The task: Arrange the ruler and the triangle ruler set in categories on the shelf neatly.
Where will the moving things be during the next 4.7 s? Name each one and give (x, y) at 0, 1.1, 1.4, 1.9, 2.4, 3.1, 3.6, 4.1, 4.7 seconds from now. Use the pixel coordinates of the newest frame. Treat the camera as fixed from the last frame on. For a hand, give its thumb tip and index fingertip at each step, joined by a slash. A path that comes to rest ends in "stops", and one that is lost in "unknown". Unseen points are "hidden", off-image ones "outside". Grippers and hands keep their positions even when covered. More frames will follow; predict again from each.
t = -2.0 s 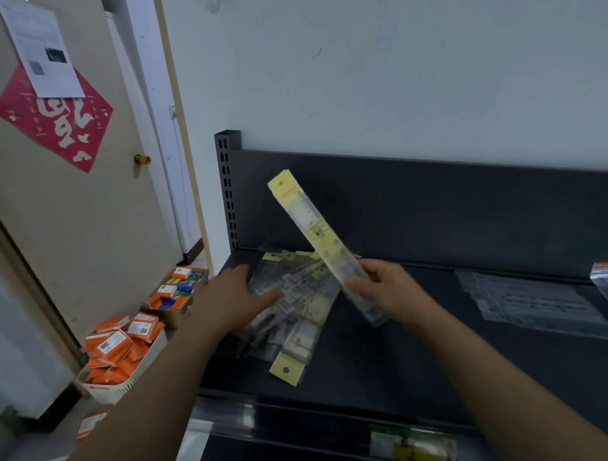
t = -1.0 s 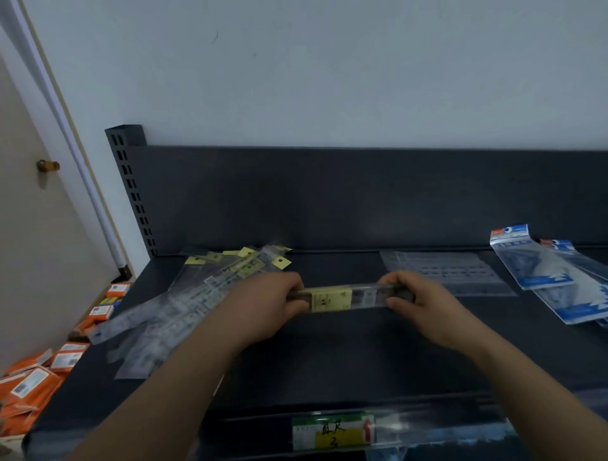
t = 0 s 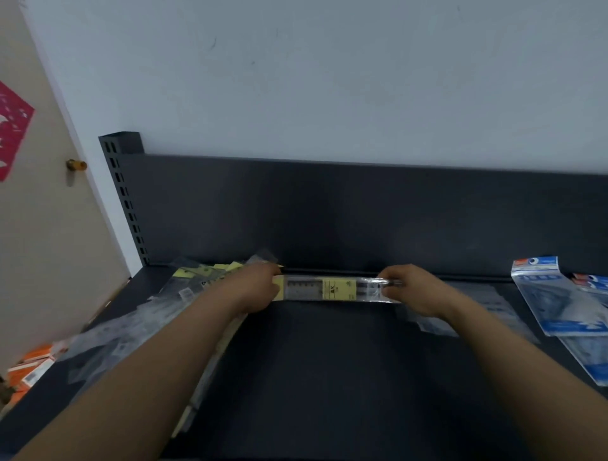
stack of yellow-label packaged rulers: (333, 289) (314, 300) (305, 304) stops
bunch of clear packaged rulers: hidden hidden hidden hidden (155, 311) (127, 316) (94, 310) (136, 325) (83, 329)
left hand: (276, 281)/(281, 269) (312, 322)/(299, 283) (295, 335)/(284, 298) (199, 313)/(184, 304) (133, 330)/(148, 327) (128, 330)/(151, 341) (117, 339)/(130, 341) (132, 357)/(150, 347) (98, 354)/(115, 350)
right hand: (382, 291)/(377, 290) (337, 328)/(349, 288) (333, 323)/(347, 281) (247, 326)/(249, 302) (225, 321)/(250, 308) (203, 342)/(187, 343) (226, 318)/(245, 300) (219, 335)/(219, 313) (222, 383)/(202, 356)

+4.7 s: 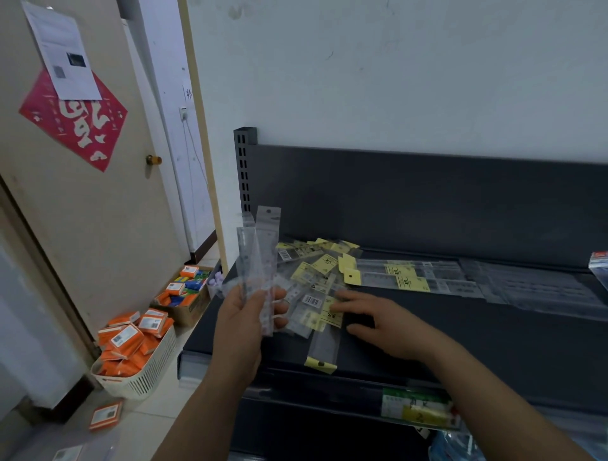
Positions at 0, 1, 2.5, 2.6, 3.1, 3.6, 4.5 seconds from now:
bunch of clear packaged rulers: (257, 269) (230, 250) (235, 254) (235, 254) (259, 255) (272, 239) (295, 231)
ruler in clear sleeve: hidden hidden (287, 226) (297, 223) (314, 214) (317, 255) hidden
left hand: (266, 288)/(280, 286) (227, 270)/(240, 262) (235, 264)/(251, 260) (236, 262)/(252, 260) (271, 257)/(272, 247) (295, 258)/(293, 254) (314, 256)/(327, 239)
right hand: (345, 325)/(325, 304) (299, 251)/(294, 237) (287, 237)/(287, 224) (284, 215)/(288, 207) (314, 214)/(347, 194) (324, 244)/(344, 216) (320, 263)/(308, 261)

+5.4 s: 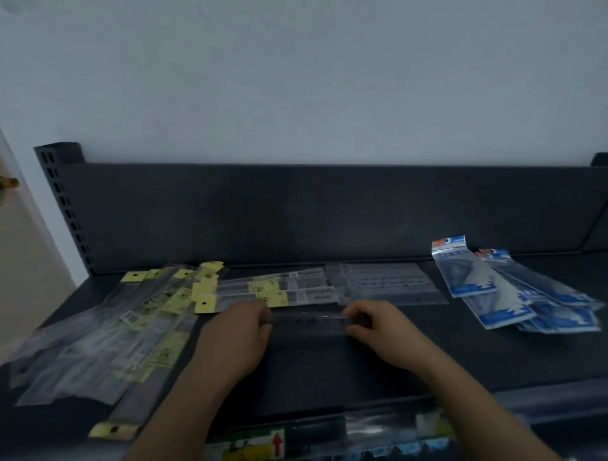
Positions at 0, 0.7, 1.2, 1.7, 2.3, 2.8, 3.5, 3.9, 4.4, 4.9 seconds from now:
bunch of clear packaged rulers: (306, 318) (380, 305) (385, 315) (388, 320) (400, 324) stops
bunch of yellow-label packaged rulers: hidden hidden hidden hidden hidden hidden (166, 281) (215, 282) (186, 281) (237, 278)
left hand: (272, 316)/(271, 320) (369, 303)/(361, 274) (394, 335)/(381, 302) (388, 325)/(380, 311) (261, 317)/(255, 298) (169, 329)/(151, 324) (163, 302)/(140, 318) (148, 311)/(132, 310) (134, 284)/(142, 303) (171, 327)/(148, 322)
right hand: (346, 327)/(341, 323) (422, 305)/(411, 278) (436, 333)/(419, 297) (443, 338)/(429, 300) (315, 319)/(305, 295) (200, 316)/(206, 300) (174, 291)/(172, 293) (208, 287)/(204, 291) (183, 287)/(176, 284) (232, 282)/(222, 284)

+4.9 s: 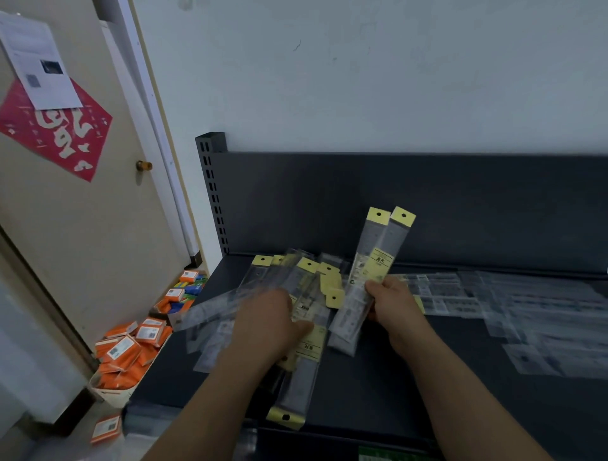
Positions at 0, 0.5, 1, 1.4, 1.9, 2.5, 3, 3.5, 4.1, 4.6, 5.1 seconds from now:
bunch of yellow-label packaged rulers: (371, 278) (367, 283) (330, 285) (354, 279) (353, 280) (319, 294) (237, 329) (219, 344) (210, 328) (213, 317) (209, 319)
yellow-label packaged ruler: (309, 347) (309, 347) (309, 347) (309, 347) (309, 347) (309, 347) (309, 347) (330, 348) (260, 301) hidden hidden
left hand: (311, 320)/(288, 311) (294, 322)/(276, 325) (310, 294)/(326, 296) (287, 291)/(278, 278) (259, 289)/(257, 291) (321, 291)/(313, 290) (234, 315)/(249, 306) (220, 329)/(235, 315) (213, 294)/(226, 291) (209, 301)/(222, 293) (216, 301)/(221, 288)
right hand: (366, 280)/(355, 281) (365, 285)/(353, 288) (337, 292)/(329, 288) (353, 285)/(344, 282) (354, 286)/(346, 283) (320, 302)/(317, 301) (343, 349)/(310, 330) (332, 330)/(307, 334) (257, 283)/(260, 282) (304, 301)/(297, 305) (297, 337)/(285, 333)

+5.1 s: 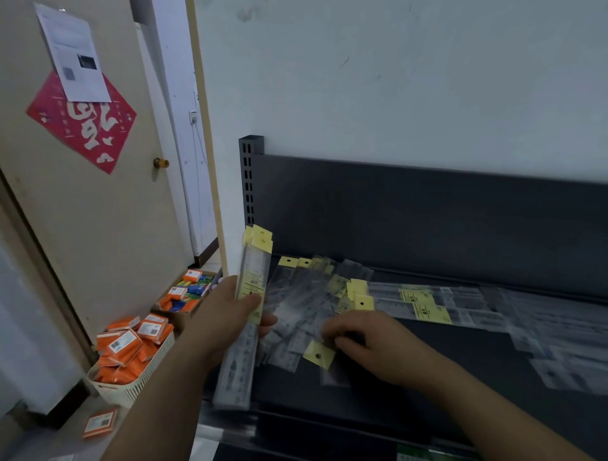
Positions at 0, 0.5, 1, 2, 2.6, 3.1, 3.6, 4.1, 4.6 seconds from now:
bunch of yellow-label packaged rulers: (246, 312) (238, 331) (183, 318) (215, 324) (221, 333) (265, 314) (250, 331) (246, 335) (240, 336)
yellow-label packaged ruler: hidden hidden hidden (335, 302) (332, 310) (272, 290) hidden hidden hidden
yellow-label packaged ruler: (334, 306) (330, 306) hidden hidden hidden hidden (336, 338) (332, 341) (341, 347)
left hand: (254, 295)/(258, 284) (245, 315)/(256, 311) (206, 306)/(207, 305) (237, 310)/(234, 304) (244, 312)/(247, 305) (278, 297)/(284, 294) (261, 310)/(271, 308) (255, 311)/(273, 317) (250, 311)/(268, 316)
right hand: (334, 335)/(320, 331) (318, 329)/(323, 333) (290, 312)/(279, 302) (343, 326)/(314, 325) (333, 341)/(351, 343) (317, 321)/(310, 327) (361, 345)/(325, 328) (338, 351)/(318, 330) (349, 357)/(323, 348)

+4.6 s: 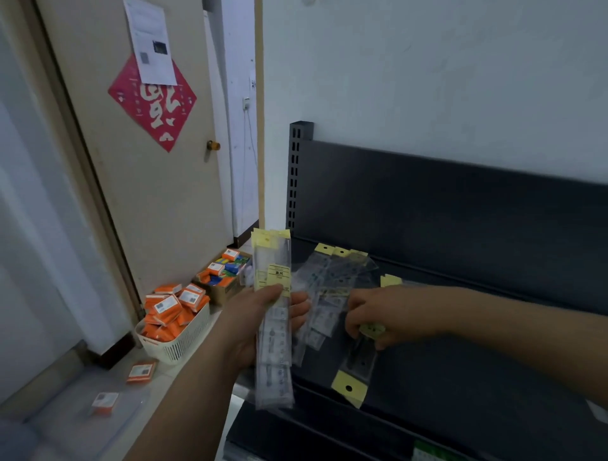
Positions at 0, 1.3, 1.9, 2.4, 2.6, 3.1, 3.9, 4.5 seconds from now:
stack of yellow-label packaged rulers: (470, 309) (470, 309) (470, 309) (470, 309) (470, 309) (470, 309) (462, 297) (462, 309)
bunch of yellow-label packaged rulers: (274, 309) (344, 284) (427, 276) (470, 357) (479, 351) (467, 329) (455, 307) (458, 312)
yellow-label packaged ruler: (369, 337) (359, 280) hidden hidden hidden hidden hidden hidden
left hand: (285, 288)/(301, 295) (347, 253)/(373, 262) (414, 256)/(392, 237) (435, 319)/(429, 322) (444, 333)/(432, 324) (433, 312)/(422, 300) (430, 299)/(421, 274) (419, 299)/(420, 285)
right hand: (376, 348)/(350, 335) (361, 248)/(356, 248) (469, 324)/(456, 305) (532, 387)/(543, 380) (544, 377)/(557, 369) (521, 341)/(519, 331) (502, 323)/(491, 298) (506, 336)/(511, 317)

